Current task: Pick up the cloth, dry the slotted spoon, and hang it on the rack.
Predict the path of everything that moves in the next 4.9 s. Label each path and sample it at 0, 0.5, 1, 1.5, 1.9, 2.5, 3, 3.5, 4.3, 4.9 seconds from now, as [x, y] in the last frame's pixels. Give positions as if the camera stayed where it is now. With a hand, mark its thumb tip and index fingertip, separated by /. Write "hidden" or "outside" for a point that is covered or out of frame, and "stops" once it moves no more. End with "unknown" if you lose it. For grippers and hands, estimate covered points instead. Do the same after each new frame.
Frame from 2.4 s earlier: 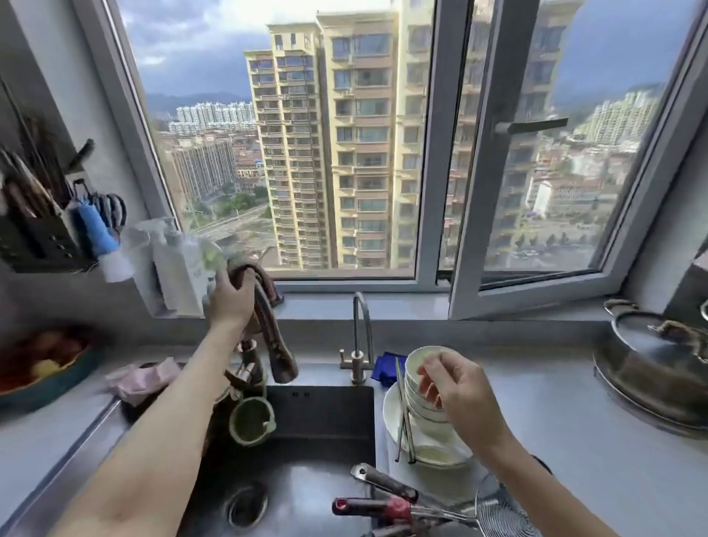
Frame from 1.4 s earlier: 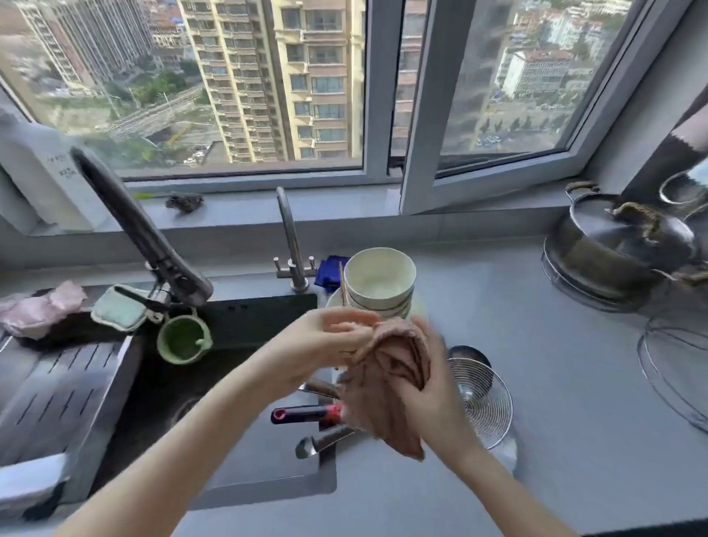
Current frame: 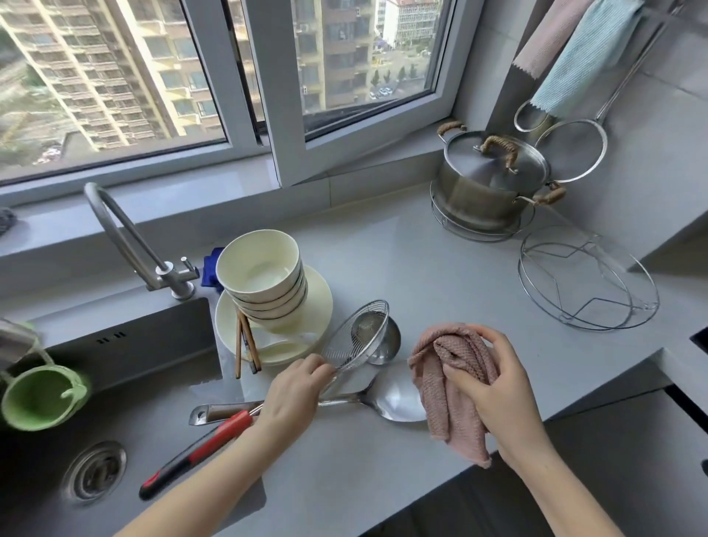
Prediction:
pink cloth: [451, 382] [453, 312] [371, 252] [394, 272] [376, 275] [422, 252] [426, 281] [487, 272] [387, 234] [395, 225]
wire slotted spoon with red and black handle: [330, 371] [336, 319] [334, 320] [339, 304] [341, 317] [356, 265] [361, 286] [323, 263] [362, 305] [338, 225]
left hand: [318, 390]/[330, 378] [323, 321]/[325, 330] [333, 317]/[326, 327] [336, 308]/[330, 320] [335, 313]/[337, 318] [359, 283]/[353, 302] [356, 298]/[343, 270] [308, 271]/[316, 283] [361, 316]/[370, 323] [358, 257]/[350, 272]
right hand: [442, 367]/[459, 330] [450, 294]/[483, 262] [378, 246]/[371, 229] [399, 287]/[403, 247] [339, 323]/[321, 286] [382, 272]/[400, 239] [454, 246]/[449, 239] [513, 245]/[510, 234] [381, 266]/[345, 266] [405, 211]/[444, 177]

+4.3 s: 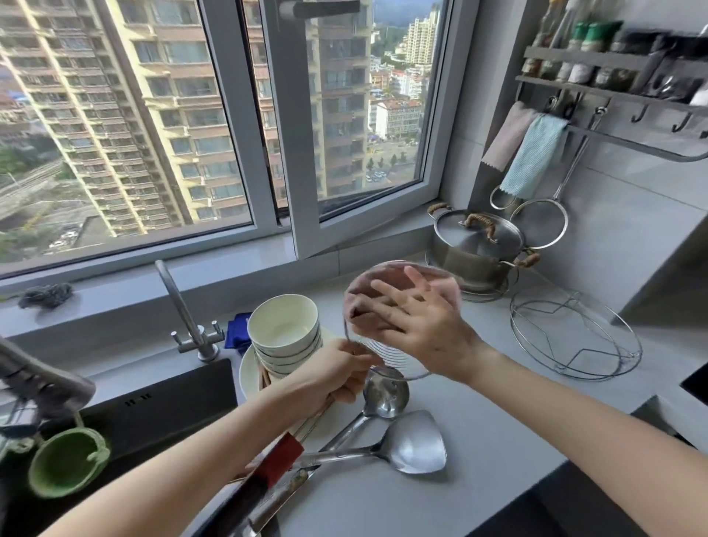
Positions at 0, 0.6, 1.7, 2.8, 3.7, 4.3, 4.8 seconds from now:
pink cloth: [393, 290] [398, 284] [399, 328] [521, 364] [434, 289] [574, 259] [591, 238]
wire slotted spoon with red and black handle: [376, 345] [359, 283] [347, 297] [337, 299] [396, 319] [527, 296] [562, 265]
left hand: [374, 359]/[383, 364] [370, 310]/[366, 320] [291, 286]/[307, 291] [279, 278]/[291, 281] [405, 325]/[426, 346] [519, 311]/[526, 315] [552, 269]/[558, 281]
right hand: [389, 315]/[360, 317] [405, 272]/[432, 247] [429, 353]/[398, 320] [523, 314]/[516, 310] [453, 277]/[460, 271] [556, 278]/[563, 247] [593, 215]/[577, 221]

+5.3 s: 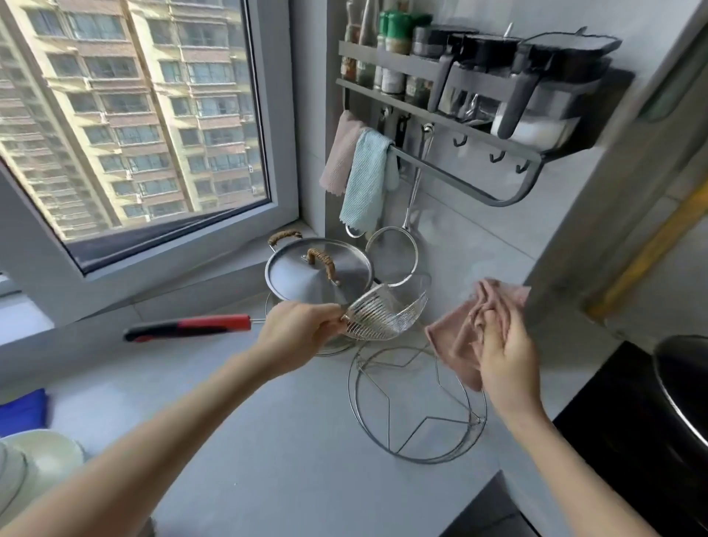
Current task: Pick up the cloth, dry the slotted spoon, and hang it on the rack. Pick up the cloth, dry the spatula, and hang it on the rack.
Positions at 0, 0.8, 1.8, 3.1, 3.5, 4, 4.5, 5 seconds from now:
pink cloth: [470, 330] [416, 367] [512, 349] [511, 325] [509, 331] [369, 349] [159, 524] [212, 535]
wire slotted spoon with red and black handle: [356, 319] [375, 367] [396, 357] [464, 308] [461, 300] stops
left hand: [343, 317]/[333, 326] [358, 328]/[362, 330] [402, 265]/[413, 255] [483, 241]/[492, 230] [480, 243]/[484, 228] [264, 321]/[270, 308] outside outside
right hand: [486, 310]/[485, 282] [396, 378]/[389, 349] [481, 315]/[525, 294] [483, 295]/[514, 295] [481, 300]/[514, 298] [338, 348]/[362, 320] outside/[135, 491] outside/[199, 501]

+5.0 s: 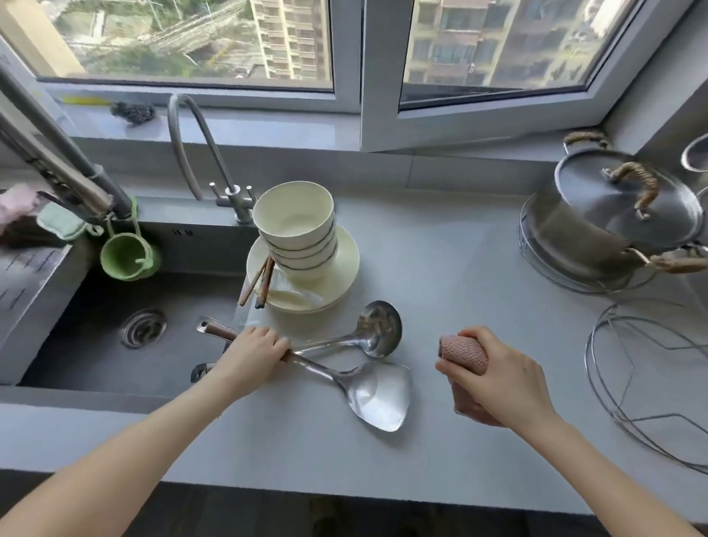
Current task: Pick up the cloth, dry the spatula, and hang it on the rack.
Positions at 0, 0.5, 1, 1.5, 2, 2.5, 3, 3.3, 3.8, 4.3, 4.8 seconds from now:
pink cloth: [465, 368] [431, 372] [367, 344] [242, 269] [317, 268] [398, 267] [520, 233] [554, 229] [527, 316] [546, 365] [591, 392]
steel spatula with brown handle: [312, 367] [288, 364] [184, 335] [152, 331] [188, 310] [341, 245] [476, 273] [511, 265] [535, 256] [509, 293] [513, 258]
left hand: [257, 378]/[267, 364] [259, 358]/[250, 363] [159, 335]/[138, 346] [133, 332]/[122, 338] [165, 313]/[158, 317] [317, 246]/[307, 252] [447, 307]/[436, 319] [465, 276]/[452, 307] [479, 178]/[468, 213] [446, 190]/[452, 202] [454, 156]/[463, 167]
right hand: [436, 360]/[456, 337] [403, 363]/[427, 343] [337, 336]/[361, 315] [218, 302]/[235, 270] [304, 281]/[308, 247] [437, 235]/[431, 219] [543, 209]/[539, 202] [582, 206]/[576, 210] [529, 297]/[540, 268] [530, 369]/[546, 321] [547, 421]/[587, 344]

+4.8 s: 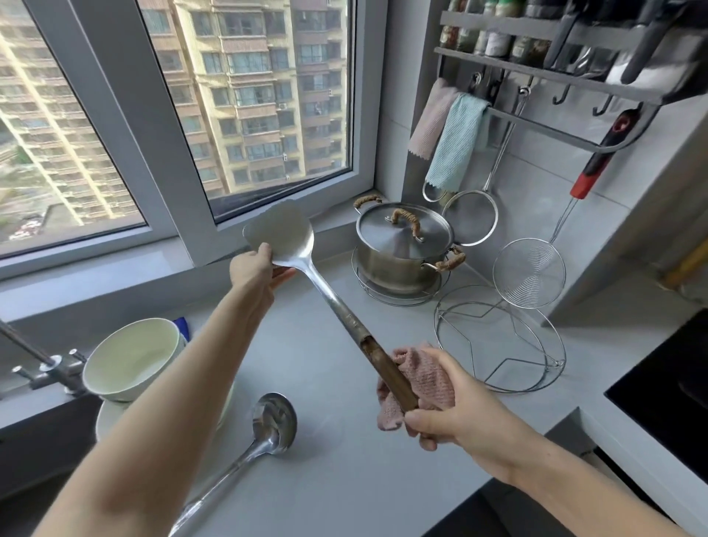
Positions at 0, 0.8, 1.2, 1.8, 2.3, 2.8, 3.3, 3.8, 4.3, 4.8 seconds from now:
pink cloth: [418, 383] [378, 294] [406, 266] [432, 236] [445, 221] [514, 226] [433, 226] [415, 246] [422, 323] [494, 328]
steel spatula with brown handle: [341, 310] [383, 300] [380, 302] [404, 293] [414, 285] [406, 261] [410, 235] [421, 261] [378, 292] [405, 284]
left hand: [270, 251]/[279, 257] [361, 343]/[383, 333] [361, 316]/[376, 324] [366, 311]/[379, 323] [372, 311]/[384, 321] [378, 287]/[391, 294] [387, 272]/[396, 281] [349, 230]/[361, 247] [323, 218]/[315, 223] [332, 239]/[344, 249]
right hand: [405, 422]/[401, 351] [388, 311]/[380, 301] [393, 293]/[404, 275] [426, 272]/[419, 217] [447, 263]/[440, 209] [526, 195]/[508, 197] [417, 212]/[422, 211] [402, 259]/[409, 254] [413, 356]/[403, 318] [481, 360]/[481, 327]

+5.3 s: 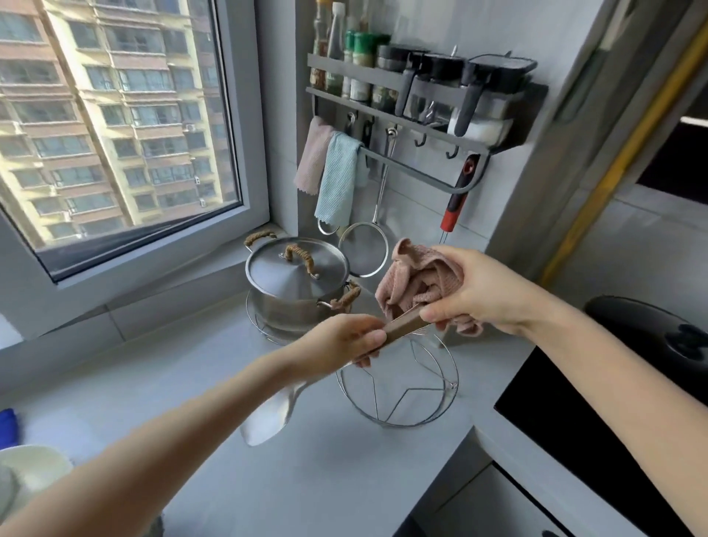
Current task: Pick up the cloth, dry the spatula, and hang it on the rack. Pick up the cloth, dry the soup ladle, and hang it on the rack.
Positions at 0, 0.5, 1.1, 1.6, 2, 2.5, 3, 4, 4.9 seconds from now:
pink cloth: [418, 282] [490, 287] [474, 280] [461, 256] [464, 260] [464, 266] [362, 301] [197, 486] outside
steel spatula with brown handle: [326, 365] [354, 335] [376, 303] [392, 266] [412, 241] [418, 239] [414, 233] hidden hidden
left hand: [385, 335]/[389, 347] [368, 274]/[378, 283] [387, 251]/[394, 256] [410, 228]/[415, 228] [427, 202]/[434, 200] [433, 201]/[437, 203] [281, 281]/[289, 282] outside outside
right hand: [420, 320]/[405, 275] [460, 283]/[471, 269] [459, 268]/[460, 260] [446, 254]/[460, 205] [450, 257]/[463, 215] [448, 265]/[456, 228] [350, 301]/[345, 274] [188, 492]/[174, 463] outside

